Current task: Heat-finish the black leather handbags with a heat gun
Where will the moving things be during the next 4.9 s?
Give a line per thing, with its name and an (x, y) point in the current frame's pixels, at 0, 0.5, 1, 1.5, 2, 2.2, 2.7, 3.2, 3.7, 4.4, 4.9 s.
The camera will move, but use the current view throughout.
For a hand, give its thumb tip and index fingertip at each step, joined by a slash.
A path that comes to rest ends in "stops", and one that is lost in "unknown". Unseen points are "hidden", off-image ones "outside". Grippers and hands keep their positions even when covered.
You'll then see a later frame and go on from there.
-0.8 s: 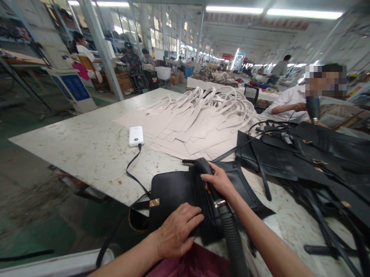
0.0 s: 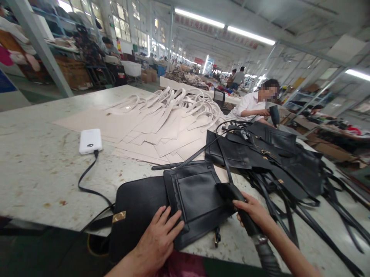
black leather handbag with gold clasp: (175, 208) (173, 207) (172, 204) (172, 202) (171, 204) (172, 204) (172, 206) (174, 209) (171, 211) (172, 211) (169, 214)
black heat gun with hose: (240, 205) (262, 238) (266, 240) (245, 200) (252, 222) (253, 221) (228, 182) (237, 197) (214, 192) (185, 191) (179, 189)
left hand: (167, 240)/(185, 225) (232, 241)/(234, 221) (227, 234)/(233, 222) (226, 233)/(234, 224) (225, 235)/(232, 224) (223, 237)/(232, 226) (224, 241)/(229, 227) (227, 242)/(230, 237) (204, 234)/(207, 231) (160, 186)/(161, 179) (158, 187)/(162, 179)
right hand: (237, 201)/(235, 192) (261, 239)/(255, 219) (269, 249)/(259, 224) (241, 196)/(237, 187) (250, 225)/(244, 207) (252, 222)/(243, 207) (220, 176)/(218, 176) (232, 192)/(230, 186) (209, 192)/(207, 176) (180, 194)/(181, 176) (175, 191)/(175, 175)

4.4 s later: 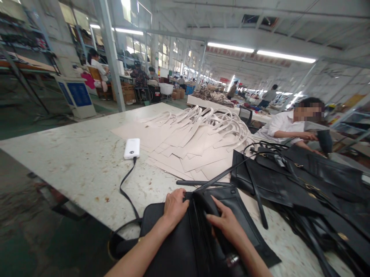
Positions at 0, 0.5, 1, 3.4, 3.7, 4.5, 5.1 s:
black leather handbag with gold clasp: (195, 235) (193, 237) (194, 239) (207, 246) (206, 246) (204, 239) (203, 237)
black heat gun with hose: (213, 215) (206, 212) (210, 214) (250, 255) outside outside outside
left hand: (186, 202)/(186, 195) (183, 202)/(188, 195) (184, 203)/(189, 196) (204, 209)/(200, 207) (203, 204)/(199, 205) (197, 197)/(192, 199) (196, 198)/(192, 200)
right hand: (208, 218)/(208, 197) (203, 213)/(203, 195) (206, 214)/(207, 195) (247, 262)/(248, 227) outside outside outside

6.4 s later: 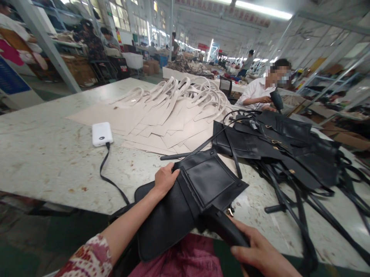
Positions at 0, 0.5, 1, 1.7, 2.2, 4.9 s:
black leather handbag with gold clasp: (188, 198) (191, 195) (192, 190) (190, 192) (191, 193) (186, 192)
black heat gun with hose: (228, 230) (228, 237) (230, 238) (230, 239) (232, 240) (218, 220)
left hand: (178, 170)/(175, 172) (179, 170)/(176, 164) (197, 203)/(198, 201) (206, 210)/(202, 211) (204, 204)/(202, 205) (189, 205)/(189, 207)
right hand: (229, 246)/(217, 213) (236, 264)/(220, 220) (233, 266)/(222, 224) (235, 269)/(223, 224) (237, 269)/(224, 226) (221, 237)/(211, 205)

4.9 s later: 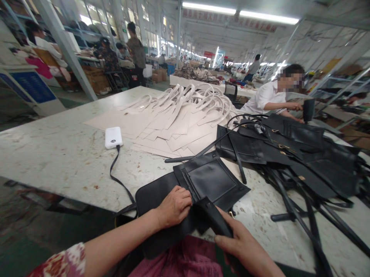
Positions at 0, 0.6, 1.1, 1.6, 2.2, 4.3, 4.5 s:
black leather handbag with gold clasp: (188, 194) (192, 197) (190, 194) (192, 194) (193, 201) stops
black heat gun with hose: (219, 223) (233, 232) (232, 231) (232, 230) (232, 235) hidden (225, 229)
left hand: (190, 207)/(191, 209) (195, 204)/(198, 206) (208, 218)/(204, 215) (208, 216)/(205, 212) (181, 188)/(182, 189) (180, 175)/(177, 177) (182, 178)/(179, 178)
right hand: (220, 240)/(212, 208) (232, 246)/(232, 217) unknown

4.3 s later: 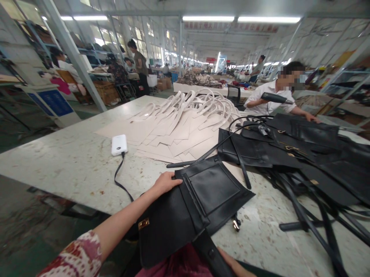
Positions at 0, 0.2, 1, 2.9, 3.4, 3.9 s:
black leather handbag with gold clasp: (191, 206) (191, 208) (191, 207) (197, 200) (194, 199) (194, 195)
black heat gun with hose: hidden (224, 237) (260, 221) hidden (231, 223) (193, 178)
left hand: (181, 180)/(178, 182) (182, 183)/(180, 183) (182, 183)/(182, 180) (213, 256)/(214, 239) (208, 252)/(211, 242) (208, 241)/(208, 235)

